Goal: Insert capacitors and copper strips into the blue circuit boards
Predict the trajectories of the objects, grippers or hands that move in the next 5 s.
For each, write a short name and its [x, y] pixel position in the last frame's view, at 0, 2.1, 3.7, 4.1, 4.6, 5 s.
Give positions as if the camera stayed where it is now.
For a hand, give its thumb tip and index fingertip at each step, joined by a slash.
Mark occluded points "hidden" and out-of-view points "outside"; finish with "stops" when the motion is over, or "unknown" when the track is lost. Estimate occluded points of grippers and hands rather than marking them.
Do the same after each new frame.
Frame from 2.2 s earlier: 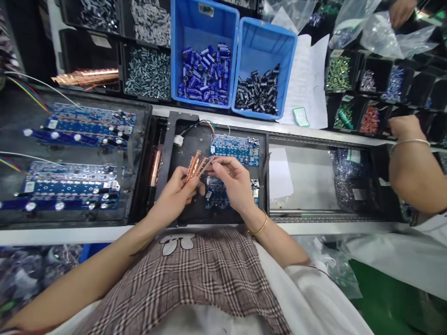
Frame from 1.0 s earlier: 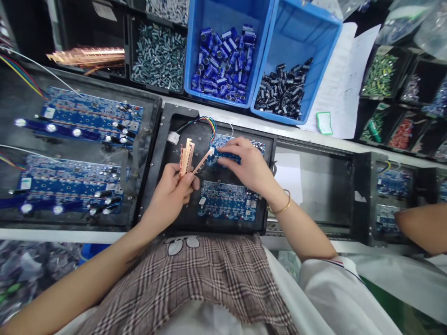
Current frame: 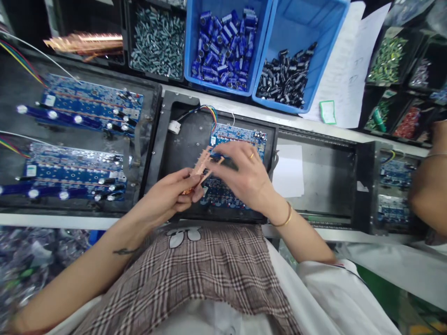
copper strip: [212, 170] [229, 186] stops
handful of black capacitors: hidden hidden [287, 64] [235, 174] [242, 184] [240, 188]
right hand: [224, 169]/[211, 168] [221, 205]/[215, 202] [265, 148]/[257, 147] [263, 149]/[253, 149] [261, 160]/[254, 159] [260, 159]/[253, 158]

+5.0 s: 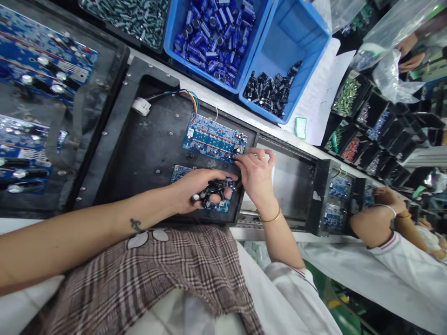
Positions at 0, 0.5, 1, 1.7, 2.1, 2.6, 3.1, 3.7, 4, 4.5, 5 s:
handful of black capacitors: [214, 190] [209, 189] [212, 186] [213, 190] [209, 209] [199, 232] [201, 203] [193, 243] [189, 249] [191, 242] [191, 246]
left hand: [229, 176]/[238, 180] [228, 175]/[227, 182] [228, 174]/[236, 173] [231, 166]/[228, 184] [230, 198]/[235, 204] [226, 214]/[221, 222] [218, 190]/[222, 189] [218, 227]/[221, 237] [218, 229]/[216, 237] [215, 220]/[215, 238] [219, 229]/[218, 242]
right hand: [238, 162]/[231, 159] [237, 183]/[224, 173] [247, 156]/[244, 155] [233, 181]/[228, 174] [243, 183]/[244, 176] [246, 166]/[245, 164] [243, 165]/[239, 166] [230, 204]/[222, 200] [229, 208]/[218, 201] [232, 205]/[222, 196] [222, 225]/[216, 218]

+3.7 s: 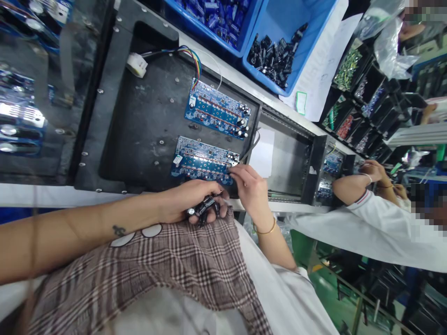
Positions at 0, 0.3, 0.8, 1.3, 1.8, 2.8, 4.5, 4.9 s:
right hand: [235, 174]/[227, 171] [234, 178]/[223, 172] [237, 175]/[227, 167] [229, 192]/[223, 185] [228, 189]/[221, 183] [239, 182]/[232, 175] [240, 188]/[238, 185] [238, 192]/[231, 190]

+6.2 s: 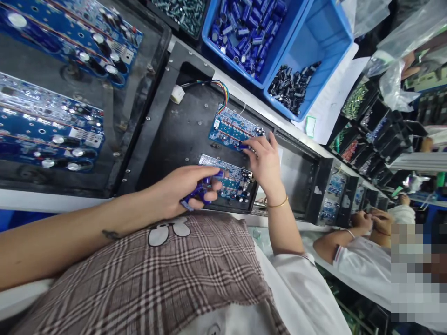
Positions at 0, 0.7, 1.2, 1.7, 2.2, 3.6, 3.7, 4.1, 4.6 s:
handful of blue capacitors: [201, 190] [203, 177] [201, 181] [200, 176] [200, 175] [196, 164] [196, 164] [195, 163] [210, 227]
blue capacitor: hidden [216, 157] [224, 162] [228, 141] [226, 142] hidden hidden hidden hidden
left hand: [223, 175]/[223, 182] [214, 153]/[221, 167] [224, 160]/[222, 164] [212, 157]/[216, 159] [207, 152]/[213, 161] [204, 146]/[210, 155] [203, 145]/[209, 156] [203, 148]/[211, 149] [222, 218]/[229, 223]
right hand: [249, 147]/[240, 145] [248, 147]/[240, 146] [230, 157]/[223, 149] [231, 141]/[226, 141] [230, 144]/[221, 143] [218, 135]/[213, 132] [218, 135]/[213, 132] [214, 139]/[208, 132] [233, 201]/[228, 196]

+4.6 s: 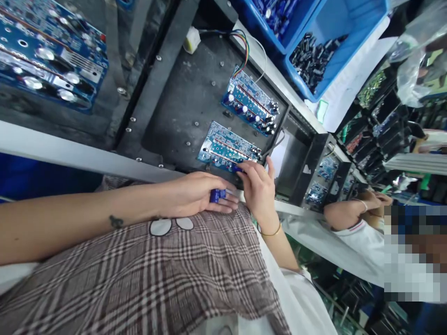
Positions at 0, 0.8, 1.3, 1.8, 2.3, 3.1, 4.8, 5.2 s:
handful of blue capacitors: [218, 195] [210, 191] [206, 189] [200, 181] [200, 178] [201, 159] hidden hidden
left hand: [230, 188]/[239, 193] [221, 182]/[223, 189] [208, 188]/[217, 185] [203, 172]/[204, 192] [200, 173]/[207, 202] [200, 183]/[204, 199] unknown
right hand: [242, 173]/[236, 169] [236, 178]/[228, 168] [224, 167]/[220, 162] [224, 168]/[218, 164] [207, 178]/[203, 168] [204, 163]/[203, 157] unknown

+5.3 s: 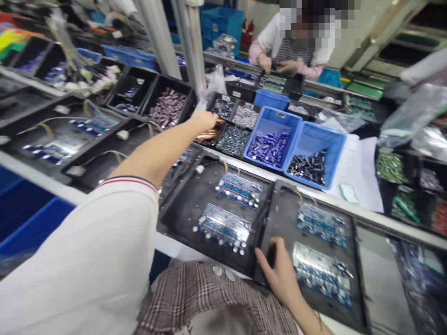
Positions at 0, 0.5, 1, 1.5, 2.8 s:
bunch of copper strips: [217, 121] [239, 157] [249, 203] [233, 183] [234, 195]
black tray with two circuit boards: [314, 256] [246, 213] stops
copper strip: hidden hidden [263, 211] [266, 191] [259, 191]
left hand: [224, 127]/[220, 125] [244, 173]/[237, 176] [259, 218]/[254, 210] [241, 192]/[239, 192] [238, 205]/[235, 205]
right hand: [259, 250]/[266, 248] [233, 201]/[233, 196] [263, 212]/[262, 215] [269, 192]/[263, 192] [260, 199]/[254, 201]

